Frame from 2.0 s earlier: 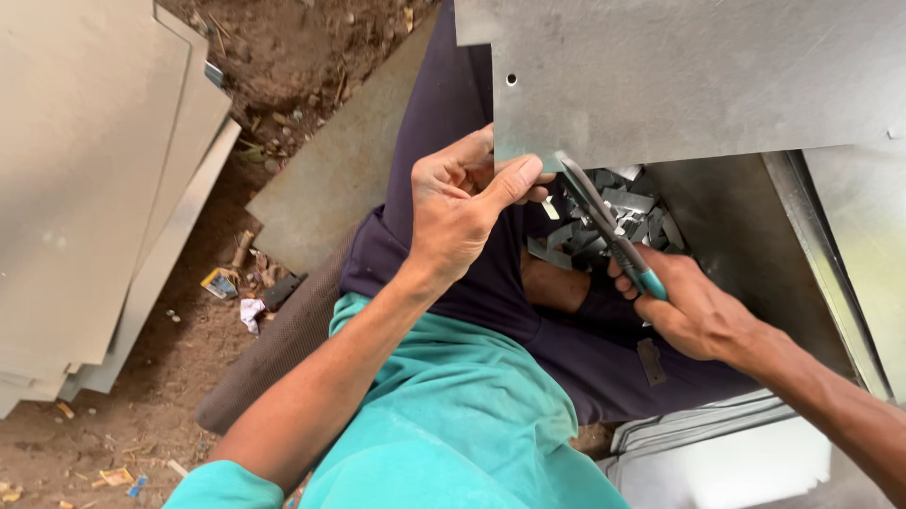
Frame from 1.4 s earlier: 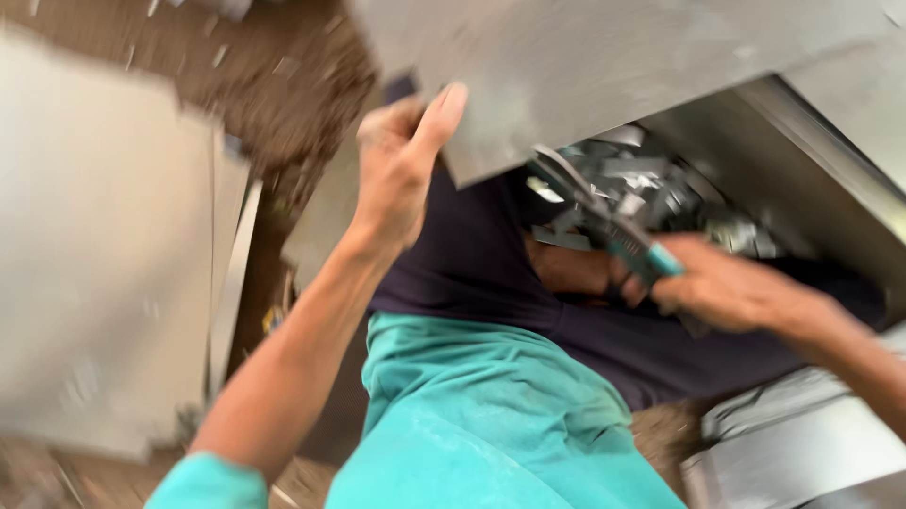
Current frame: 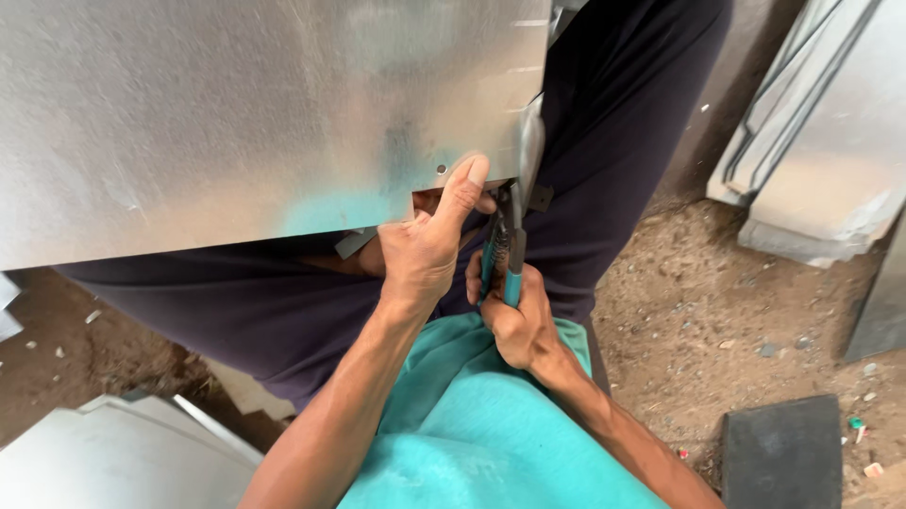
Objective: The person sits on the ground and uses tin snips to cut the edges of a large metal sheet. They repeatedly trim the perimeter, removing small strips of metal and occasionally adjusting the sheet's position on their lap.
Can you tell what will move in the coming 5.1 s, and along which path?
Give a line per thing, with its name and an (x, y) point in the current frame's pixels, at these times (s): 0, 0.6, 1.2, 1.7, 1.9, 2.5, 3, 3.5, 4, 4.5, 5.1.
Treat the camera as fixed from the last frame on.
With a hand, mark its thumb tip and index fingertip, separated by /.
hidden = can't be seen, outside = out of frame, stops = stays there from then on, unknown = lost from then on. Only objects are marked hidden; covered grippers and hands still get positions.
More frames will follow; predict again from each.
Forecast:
notched metal sheet: (269, 120) (201, 133) outside outside outside outside (2, 83) (13, 81) (30, 80) (26, 101) (36, 91)
teal-handled tin snips: (515, 215) (479, 221) (525, 221) (362, 143) (300, 96) (308, 50) (242, 162) (249, 103) (279, 103) (236, 186) (233, 211)
left hand: (482, 169)/(483, 155) (352, 211)/(333, 196) (318, 209)/(336, 192) (106, 196)/(94, 173) (72, 184)/(88, 159) (56, 161)/(94, 137) (92, 155)/(100, 140) (89, 166)/(104, 150) (109, 166)/(121, 153) (108, 167)/(107, 154) (98, 204)/(99, 192)
right hand: (493, 305)/(476, 285) (551, 286)/(549, 284) (574, 274)/(568, 279) (518, 190)/(492, 161) (501, 139)/(484, 112) (489, 41)/(491, 50) (364, 255)/(348, 232) (435, 150)/(432, 126) (458, 114)/(473, 113) (344, 280)/(330, 251) (359, 262)/(342, 250)

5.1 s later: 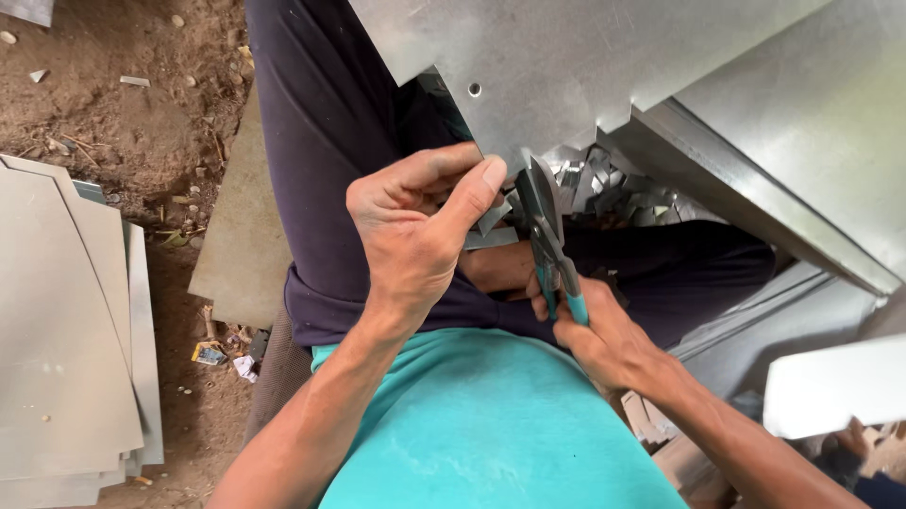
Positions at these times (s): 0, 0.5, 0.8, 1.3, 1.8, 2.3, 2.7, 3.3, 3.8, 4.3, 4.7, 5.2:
notched metal sheet: (580, 64) outside outside outside outside outside hidden hidden hidden hidden hidden hidden
large metal sheet with ring mark: (821, 120) (821, 120) (821, 120) (821, 120) (821, 120) (821, 120) (821, 120) outside outside outside outside (705, 47)
teal-handled tin snips: (549, 240) (546, 273) (536, 291) (523, 315) stops
small dark metal marking gauge: (603, 294) (603, 294) (603, 294) (603, 294) (603, 294) (603, 294) (603, 294) (603, 294) (599, 270) (595, 250) (651, 338) (843, 363)
left hand: (492, 168)/(493, 154) (384, 39)/(411, 74) (570, 246)/(560, 267) outside/(275, 38) (608, 164)/(570, 144) outside outside outside (694, 190)/(757, 64) (655, 147)/(725, 145) (636, 135)/(754, 153) (707, 289)/(827, 273)
right hand: (564, 331)/(541, 305) (565, 362)/(568, 356) unknown

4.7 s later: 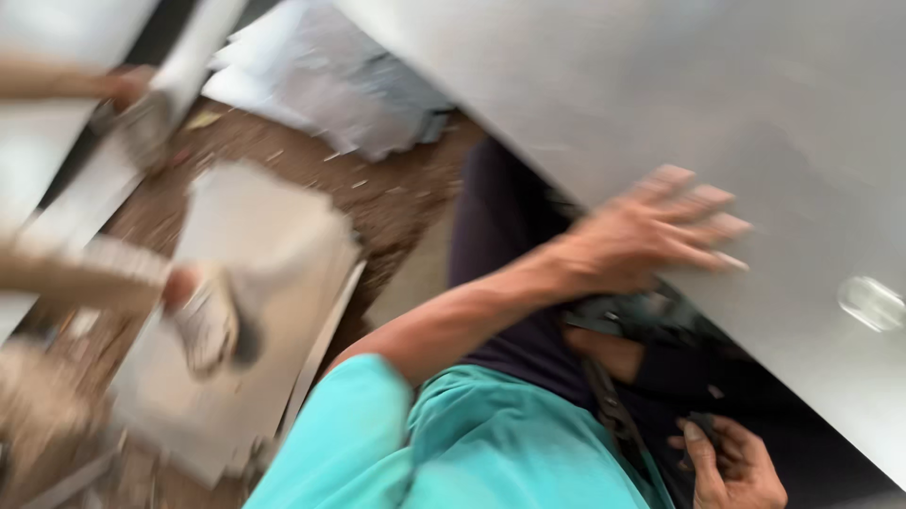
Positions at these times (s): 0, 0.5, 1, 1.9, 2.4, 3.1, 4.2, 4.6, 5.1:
large metal sheet with ring mark: (694, 141) (815, 232) (859, 271) (823, 272) (794, 272) (649, 250) (623, 238) (687, 231) (761, 263)
teal-handled tin snips: (620, 424) (620, 424) (620, 424) (620, 424) (660, 436) outside (695, 407) (687, 461) (679, 443)
small dark metal marking gauge: (699, 436) outside (870, 495) (780, 474) (742, 465) (771, 472) stops
left hand: (665, 245)/(742, 264) (758, 402)/(883, 412) (818, 386)/outside (817, 412)/outside (789, 498)/(818, 463) (578, 275)/(570, 265) (586, 277)/(587, 256) (749, 346)/(748, 345) (803, 370)/(808, 367)
right hand: (691, 423)/(702, 415) outside outside (864, 462)/(874, 462) (759, 499)/(791, 494) outside (709, 442)/(706, 435) outside/(668, 453) (699, 474)/(695, 436)

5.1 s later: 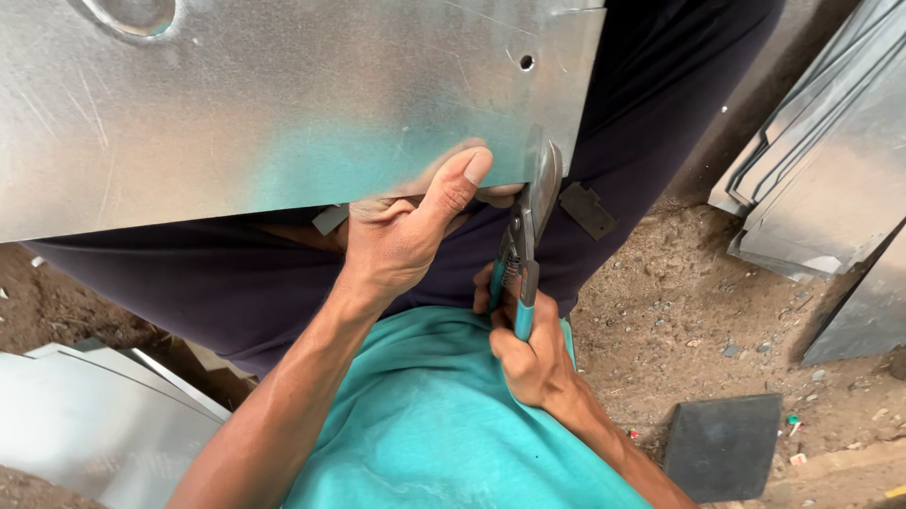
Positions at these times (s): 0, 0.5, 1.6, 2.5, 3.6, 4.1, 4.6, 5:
large metal sheet with ring mark: (297, 99) (274, 86) (147, 48) (181, 37) outside (127, 104) (136, 111) (128, 108)
teal-handled tin snips: (527, 240) (521, 221) (577, 184) (570, 216) (573, 173) (524, 246) (307, 231) (306, 227)
left hand: (471, 177)/(483, 157) (465, 182)/(473, 163) (429, 134)/(443, 157) (507, 93)/(496, 45) (590, 100)/(587, 71) (185, 211)/(197, 211) (177, 242)/(149, 179) (186, 247)/(168, 195)
right hand: (501, 338)/(483, 292) (487, 304)/(474, 278) (583, 287)/(578, 271) (555, 299)/(543, 289) (495, 265)/(484, 260) (597, 331)/(555, 280) (435, 268)/(396, 226) (430, 255)/(434, 249)

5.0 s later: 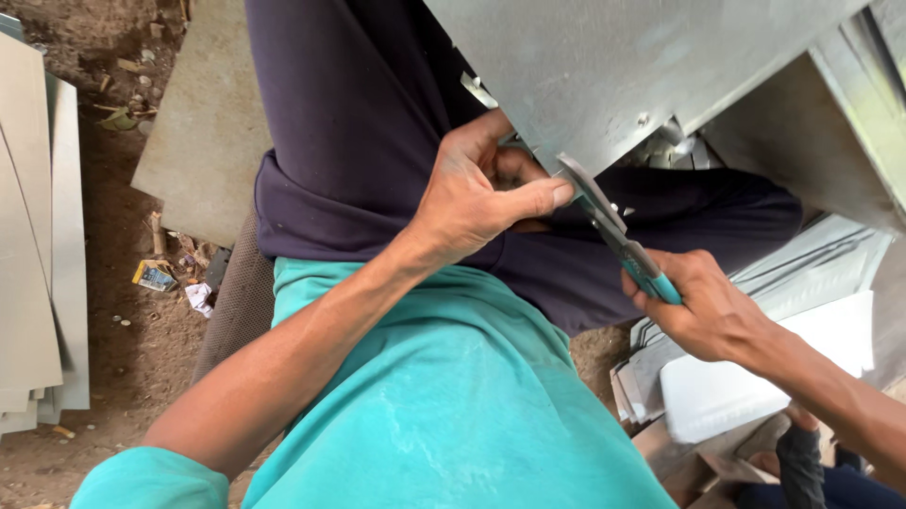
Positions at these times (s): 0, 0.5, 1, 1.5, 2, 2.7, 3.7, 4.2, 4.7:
large metal sheet with ring mark: (623, 64) (604, 67) (606, 28) (663, 70) (634, 39) (636, 36) outside outside outside
teal-handled tin snips: (616, 230) (597, 241) (620, 276) (637, 260) (632, 290) (659, 243) (646, 209) (647, 276) (675, 253)
left hand: (565, 190)/(564, 135) (524, 201)/(536, 155) (693, 204)/(686, 192) (741, 222)/(740, 205) (499, 28)/(519, 72) (671, 128)/(660, 124) (706, 170)/(699, 158) (755, 180)/(691, 183) outside
right hand: (645, 302)/(645, 298) (633, 323)/(616, 298) (598, 356)/(584, 312) (612, 327)/(604, 305) (621, 362)/(608, 352) (671, 334)/(653, 295) (581, 261)/(578, 258) (622, 330)/(615, 319) (618, 309)/(613, 293)

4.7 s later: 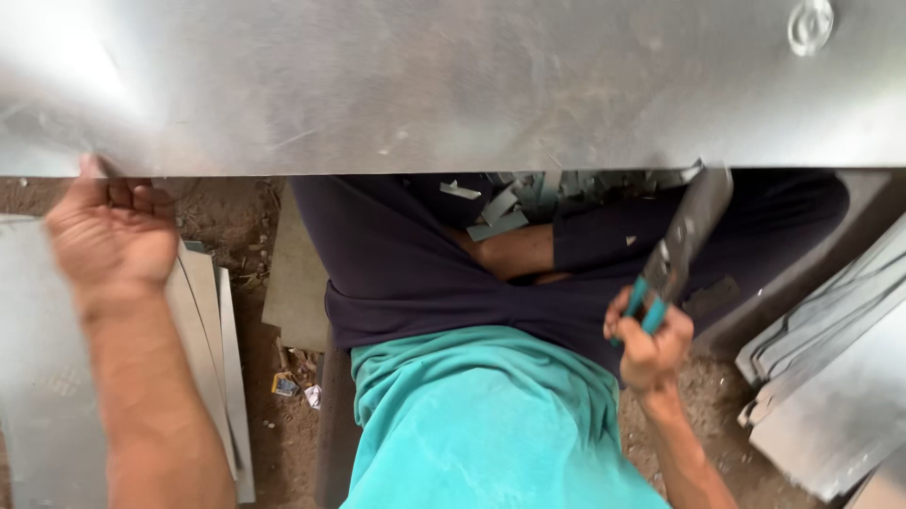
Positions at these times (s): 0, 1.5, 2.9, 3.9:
large metal sheet with ring mark: (453, 85) (300, 115) (275, 95) (462, 79)
teal-handled tin snips: (674, 254) (547, 193) (643, 302) (643, 302)
small dark metal marking gauge: (711, 297) (711, 297) (711, 297) (676, 155)
left hand: (40, 163)/(102, 163) (475, 154)/(477, 139) (141, 217)/(137, 214) (562, 199)/(556, 195)
right hand: (626, 324)/(617, 309) (557, 283)/(540, 260) (693, 268)/(736, 255) (694, 153)/(705, 136)

